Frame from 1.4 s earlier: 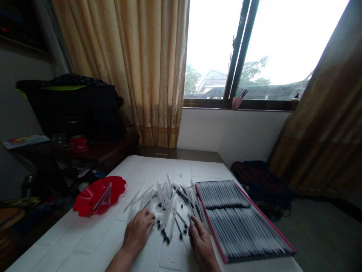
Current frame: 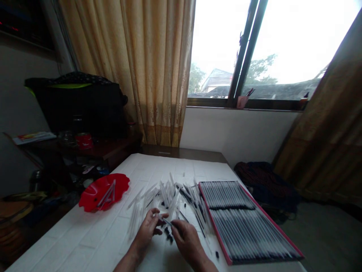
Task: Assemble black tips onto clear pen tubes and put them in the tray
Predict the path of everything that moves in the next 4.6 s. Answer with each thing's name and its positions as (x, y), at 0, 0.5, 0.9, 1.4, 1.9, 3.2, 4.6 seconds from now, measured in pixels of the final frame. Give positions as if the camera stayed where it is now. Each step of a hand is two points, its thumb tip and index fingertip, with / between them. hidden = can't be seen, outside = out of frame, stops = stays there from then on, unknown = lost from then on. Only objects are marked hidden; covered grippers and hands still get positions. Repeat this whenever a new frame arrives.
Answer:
clear pen tube: (170, 224) (171, 224) (171, 226) (170, 229) (181, 220) (253, 219) hidden
left hand: (159, 212)/(158, 212) (166, 223)/(168, 222) (169, 222)/(168, 227) (169, 224)/(166, 230) (166, 217)/(167, 218) (155, 214)/(158, 213) (158, 216)/(160, 215)
right hand: (173, 226)/(169, 227) (178, 230)/(173, 227) (179, 229)/(176, 229) (177, 230)/(176, 235) (190, 224)/(184, 222) (249, 216)/(248, 214) (189, 229)/(187, 229)

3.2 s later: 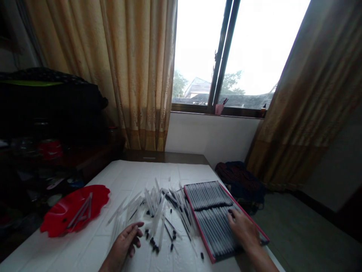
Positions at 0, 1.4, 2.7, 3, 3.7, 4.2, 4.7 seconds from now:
clear pen tube: hidden (178, 227) (182, 229) (170, 236) (164, 238) (169, 231) (168, 235)
left hand: (140, 227)/(143, 225) (143, 228)/(145, 227) (152, 219)/(155, 220) (156, 210)/(153, 213) (157, 217)/(156, 220) (146, 224)/(149, 217) (135, 239)/(138, 238)
right hand: (229, 214)/(228, 212) (175, 237)/(173, 238) (182, 234)/(179, 227) (171, 238)/(168, 236) (164, 238)/(162, 237) (169, 236)/(166, 231) (170, 239)/(166, 232)

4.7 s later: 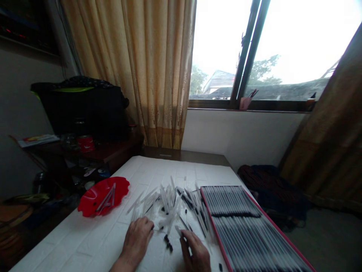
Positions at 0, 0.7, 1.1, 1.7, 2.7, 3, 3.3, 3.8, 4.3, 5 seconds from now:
clear pen tube: (182, 235) (178, 239) (177, 239) (173, 238) (177, 232) (176, 231) (177, 230) (178, 228) (180, 226) (181, 222)
left hand: (150, 231)/(153, 231) (162, 229)/(165, 223) (163, 231)/(165, 226) (164, 232)/(167, 229) (169, 229)/(168, 230) (169, 228)/(168, 228) (168, 227)/(167, 227) stops
right hand: (184, 239)/(180, 231) (182, 244)/(177, 234) (181, 245)/(175, 235) (180, 245)/(173, 235) (186, 236)/(183, 236) (185, 235)/(183, 234) (186, 234)/(184, 236) (189, 229)/(188, 234) (190, 220)/(191, 231) (189, 216)/(188, 219)

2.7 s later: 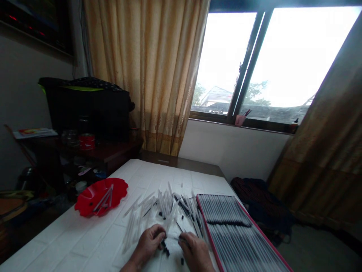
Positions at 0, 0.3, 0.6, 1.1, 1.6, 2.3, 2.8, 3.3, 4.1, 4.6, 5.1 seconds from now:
clear pen tube: (174, 237) (174, 237) (174, 236) (175, 233) (178, 231) (179, 227) (175, 229) (199, 231) (190, 230) (180, 241) (176, 240)
left hand: (167, 233)/(165, 236) (167, 232)/(165, 234) (166, 231)/(164, 233) (165, 230)/(162, 231) (165, 231)/(163, 231) (165, 232)/(162, 233) (168, 237)/(164, 238) (135, 219)/(139, 217) (155, 213)/(153, 212) (167, 220)/(166, 221) (169, 223)/(166, 225)
right hand: (183, 242)/(180, 242) (182, 241)/(179, 240) (183, 240)/(181, 242) (186, 235)/(185, 241) (188, 226)/(188, 237) (188, 221)/(186, 225) (185, 222)/(183, 224) (201, 228)/(196, 230) (192, 233)/(188, 228) (181, 241)/(176, 241) (178, 242)/(173, 244)

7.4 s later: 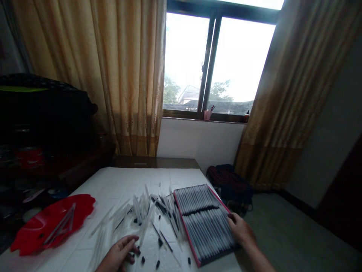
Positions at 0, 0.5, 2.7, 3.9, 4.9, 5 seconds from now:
left hand: (139, 239)/(138, 238) (137, 241)/(136, 237) (132, 232)/(133, 229) stops
right hand: (229, 216)/(227, 215) (224, 218)/(221, 219) (165, 230)/(159, 222) (164, 209)/(166, 203) (165, 206)/(162, 206) (166, 211)/(163, 210)

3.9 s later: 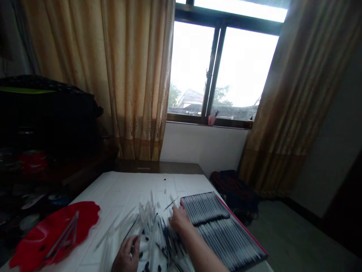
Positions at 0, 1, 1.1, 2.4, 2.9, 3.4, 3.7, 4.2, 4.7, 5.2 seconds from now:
clear pen tube: hidden hidden hidden outside (133, 251) (141, 259) (141, 261) stops
black ink refill: hidden hidden hidden hidden hidden hidden hidden hidden (174, 240) (168, 249)
left hand: (138, 241)/(140, 238) (140, 243)/(140, 239) (141, 243)/(141, 239) outside/(146, 262) (138, 252)/(140, 245) (145, 261)/(147, 250) (145, 262)/(148, 250) stops
right hand: (173, 220)/(174, 213) (173, 216)/(170, 216) (175, 222)/(171, 221) outside (181, 264)/(174, 263) (174, 260)/(174, 265) (174, 258)/(169, 257) (175, 253)/(171, 252) (193, 238)/(189, 236) (186, 243)/(182, 242)

